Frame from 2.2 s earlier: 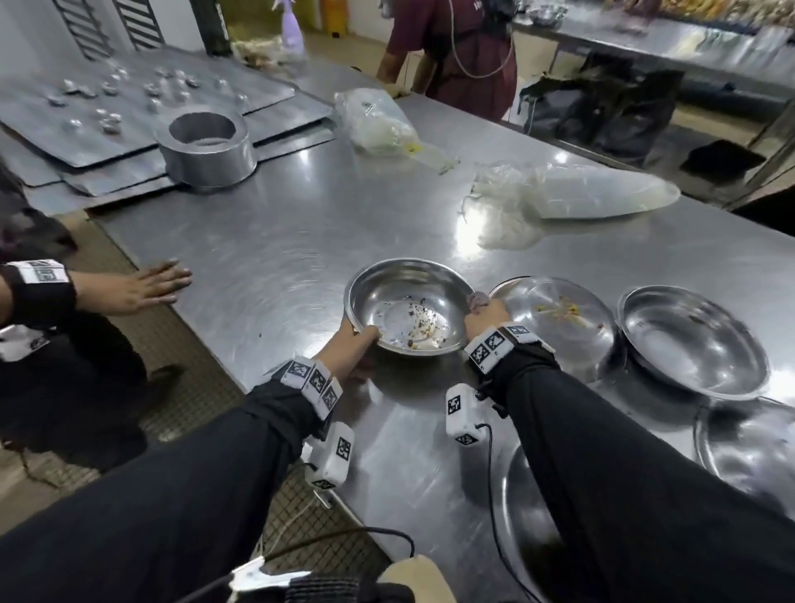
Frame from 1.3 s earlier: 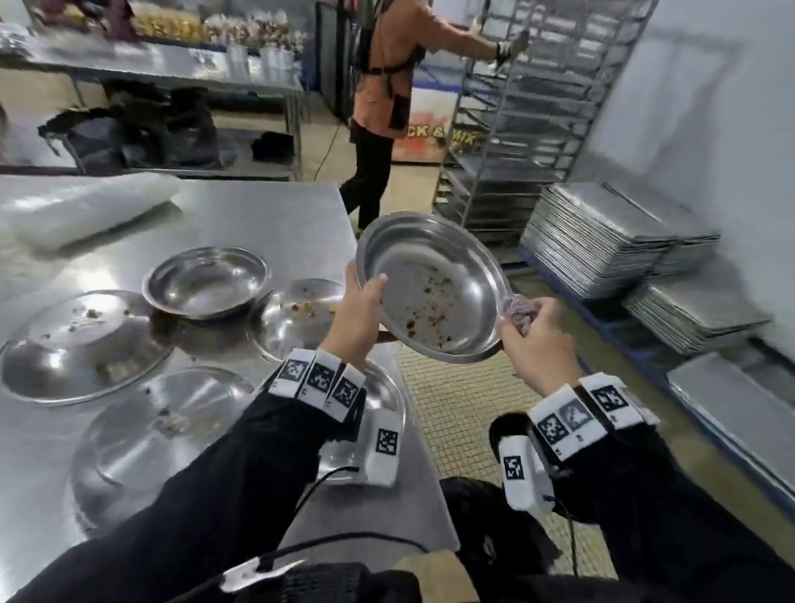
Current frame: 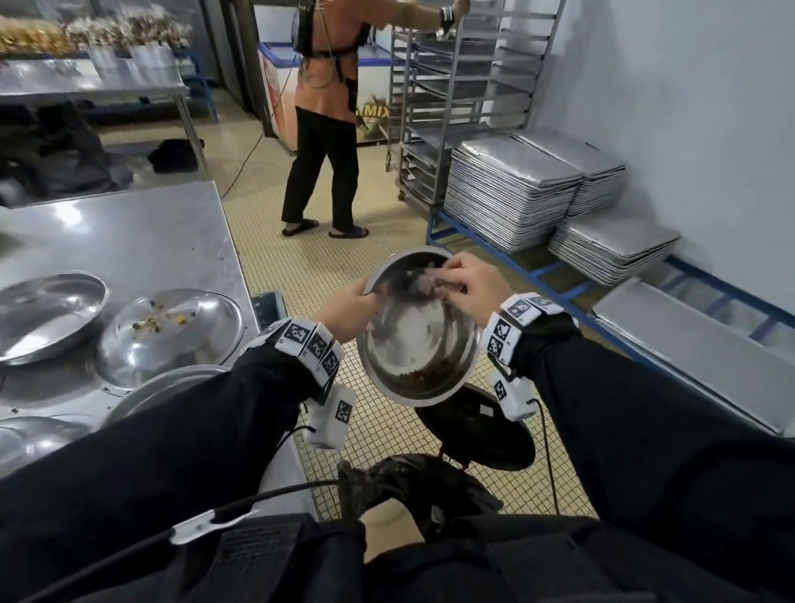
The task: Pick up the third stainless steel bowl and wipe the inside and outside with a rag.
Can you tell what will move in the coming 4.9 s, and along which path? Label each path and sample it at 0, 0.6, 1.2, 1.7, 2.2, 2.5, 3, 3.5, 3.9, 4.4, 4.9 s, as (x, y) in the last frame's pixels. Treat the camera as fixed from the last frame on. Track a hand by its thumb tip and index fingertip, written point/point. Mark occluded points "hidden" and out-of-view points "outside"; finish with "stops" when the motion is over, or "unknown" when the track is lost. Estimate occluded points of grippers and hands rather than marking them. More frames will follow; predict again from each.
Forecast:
small stainless steel bowl: (420, 327) (447, 277) (440, 296) (423, 290) (433, 263) (425, 261) (429, 277) (409, 277) (383, 267) (396, 285) (408, 280)
grayish-purple rag: (426, 281) (427, 328) (435, 255) (428, 349) (405, 304) (423, 307) (500, 269) (487, 290) (450, 326) (425, 326) (479, 290)
left hand: (397, 285)/(404, 284) (405, 252)/(406, 227) (403, 253)/(409, 272) (389, 259)/(395, 241) (385, 247)/(383, 233) (380, 239)/(384, 223) (384, 246)/(394, 242) (371, 275)/(353, 259) (342, 291)/(335, 264) (351, 259)/(360, 268) (357, 242)/(367, 268)
right hand: (440, 295)/(434, 281) (437, 332)/(422, 322) (439, 271)/(436, 260) (429, 354)/(420, 354) (395, 325)/(387, 301) (411, 330)/(400, 306) (459, 298)/(472, 266) (471, 283)/(473, 288) (466, 295)/(459, 295) (391, 345)/(392, 325) (437, 318)/(446, 291)

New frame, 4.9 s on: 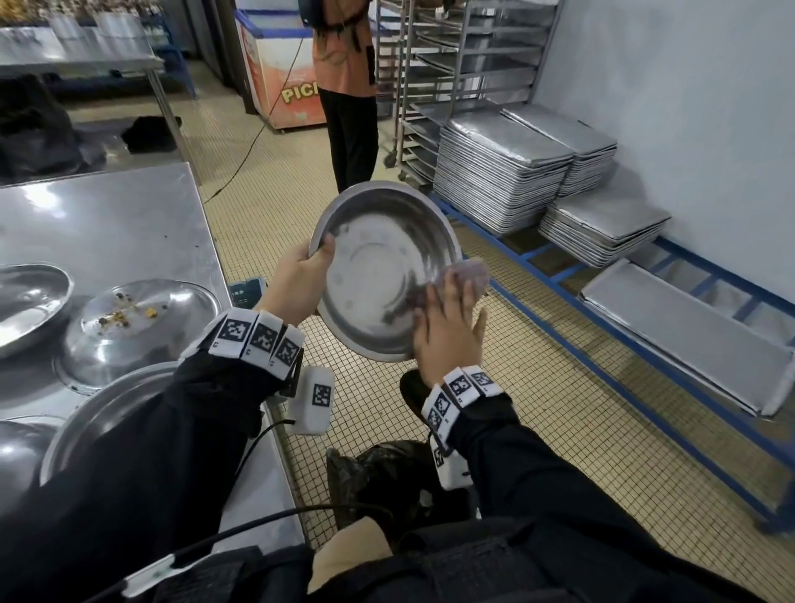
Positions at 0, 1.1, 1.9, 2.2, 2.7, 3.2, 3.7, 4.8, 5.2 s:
small stainless steel bowl: (386, 270) (362, 262) (355, 281) (354, 287) (363, 332) (354, 267) (356, 283) (366, 331) (358, 299)
grayish-purple rag: (462, 279) (442, 306) (373, 321) (404, 312) (427, 290) (433, 276) (342, 330) (409, 280) (432, 286)
left hand: (330, 230)/(343, 258) (316, 275)/(314, 252) (300, 254)/(315, 260) (301, 253)/(312, 282) (312, 287)/(321, 314) (320, 303)/(316, 285) (307, 267)/(316, 264) (319, 290)/(330, 319) (290, 280)/(313, 285)
right hand: (419, 309)/(428, 280) (439, 290)/(442, 292) (354, 348)/(353, 338) (386, 335)/(381, 310) (421, 301)/(427, 292) (425, 281)/(433, 278) (334, 360)/(330, 340) (406, 293)/(421, 260) (428, 286)/(433, 285)

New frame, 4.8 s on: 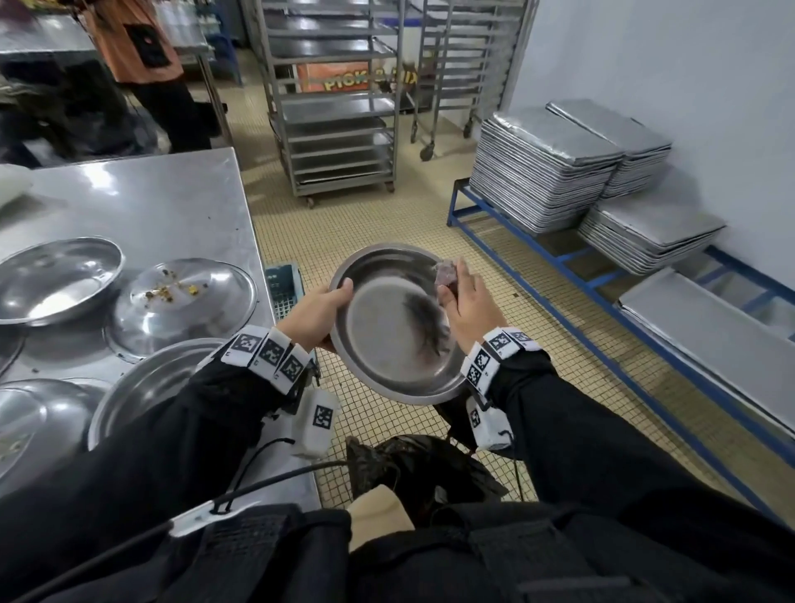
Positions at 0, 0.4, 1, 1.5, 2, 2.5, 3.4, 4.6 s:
small stainless steel bowl: (399, 323) (393, 291) (393, 288) (408, 297) (416, 305) (420, 265) (394, 276) (398, 265)
grayish-purple rag: (445, 275) (468, 283) (476, 288) (482, 262) (490, 271) (505, 271) (481, 261) (487, 292)
left hand: (355, 280)/(364, 309) (328, 268)/(350, 274) (340, 274)/(365, 282) (345, 274)/(365, 279) (353, 269)/(375, 279) (358, 255)/(368, 254) (324, 254)/(354, 258) (347, 252)/(336, 246)
right hand: (441, 288)/(458, 256) (464, 283)/(469, 282) (473, 287)/(473, 286) (478, 265)/(477, 262) (486, 273)/(482, 267) (497, 268)/(497, 263) (478, 263)/(476, 263) (497, 291)/(493, 285)

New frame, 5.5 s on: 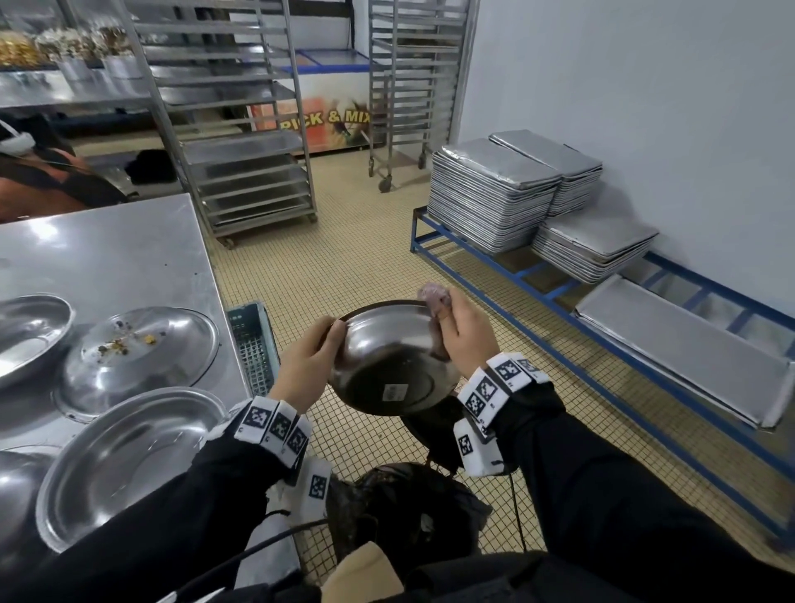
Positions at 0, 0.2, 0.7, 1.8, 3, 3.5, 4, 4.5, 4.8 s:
small stainless steel bowl: (394, 357) (384, 353) (379, 333) (359, 317) (362, 358) (368, 350) (371, 375) (352, 348) (360, 344)
grayish-purple rag: (434, 297) (448, 285) (404, 292) (391, 322) (412, 304) (429, 292) (401, 306) (390, 302) (421, 295)
left hand: (340, 321)/(352, 331) (335, 307)/(346, 325) (320, 297)/(340, 305) (300, 283)/(324, 298) (329, 293)/(333, 328) (315, 287)/(328, 319) (342, 319)/(346, 325) (318, 289)/(322, 325) (314, 286)/(317, 323)
right hand: (434, 299)/(436, 305) (456, 292)/(455, 296) (372, 316)/(386, 281) (364, 344)/(372, 303) (407, 315)/(408, 295) (435, 292)/(421, 287) (406, 307)/(400, 311) (368, 323)/(379, 291) (423, 302)/(418, 297)

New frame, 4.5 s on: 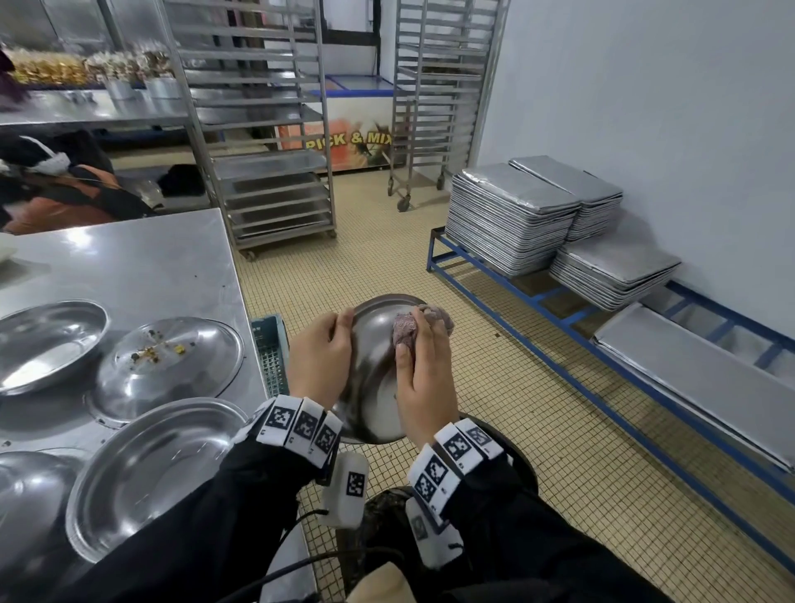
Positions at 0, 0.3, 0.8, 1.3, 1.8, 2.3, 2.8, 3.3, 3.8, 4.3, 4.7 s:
small stainless steel bowl: (379, 368) (387, 365) (384, 368) (392, 384) (387, 400) (386, 381) (389, 377) (393, 389) (394, 415) (403, 386) (400, 377)
grayish-purple rag: (419, 324) (447, 319) (420, 299) (454, 334) (409, 336) (428, 322) (419, 313) (464, 347) (420, 341) (449, 329) (428, 327)
left hand: (349, 309)/(351, 344) (346, 306)/(346, 343) (360, 309)/(357, 346) (350, 340)/(353, 329) (362, 338)/(359, 364) (348, 317)/(354, 346) (361, 318)/(362, 353) (337, 350)/(340, 349) (369, 348)/(363, 377) (376, 315)/(375, 347) (381, 315)/(378, 348)
right hand: (397, 345)/(407, 313) (450, 325)/(443, 321) (422, 302)/(418, 293) (453, 335)/(443, 333) (416, 343)/(415, 330) (439, 333)/(428, 320) (424, 321)/(422, 304) (466, 347)/(457, 345) (428, 348)/(420, 336) (456, 340)/(454, 325) (424, 339)/(434, 305)

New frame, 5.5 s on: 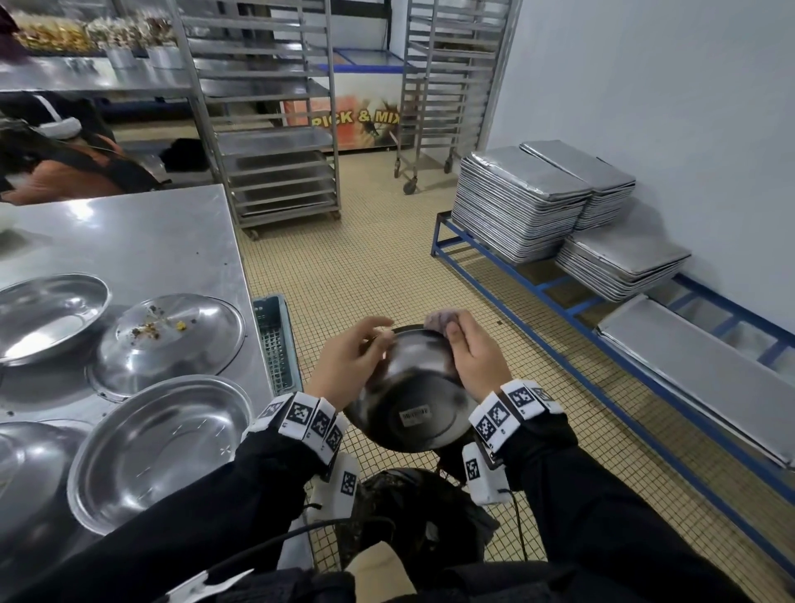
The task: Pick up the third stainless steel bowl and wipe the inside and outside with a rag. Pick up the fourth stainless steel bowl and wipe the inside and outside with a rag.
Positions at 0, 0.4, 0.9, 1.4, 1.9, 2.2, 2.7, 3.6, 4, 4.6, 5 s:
small stainless steel bowl: (410, 388) (401, 375) (405, 364) (412, 355) (409, 335) (402, 315) (173, 321) outside outside outside outside
grayish-purple rag: (440, 322) (414, 332) (455, 330) (475, 364) (472, 384) (466, 378) (284, 331) hidden hidden outside outside
left hand: (389, 336)/(391, 333) (373, 310)/(377, 336) (374, 303)/(375, 333) (374, 303)/(382, 327) (362, 346)/(361, 334) (343, 339)/(338, 307) (98, 373)/(94, 358) outside outside outside outside
right hand: (448, 324)/(438, 327) (408, 351)/(408, 315) (453, 340)/(462, 320) (486, 341)/(472, 359) (465, 367)/(466, 353) (457, 355)/(458, 353) (256, 316)/(271, 299) outside outside outside outside

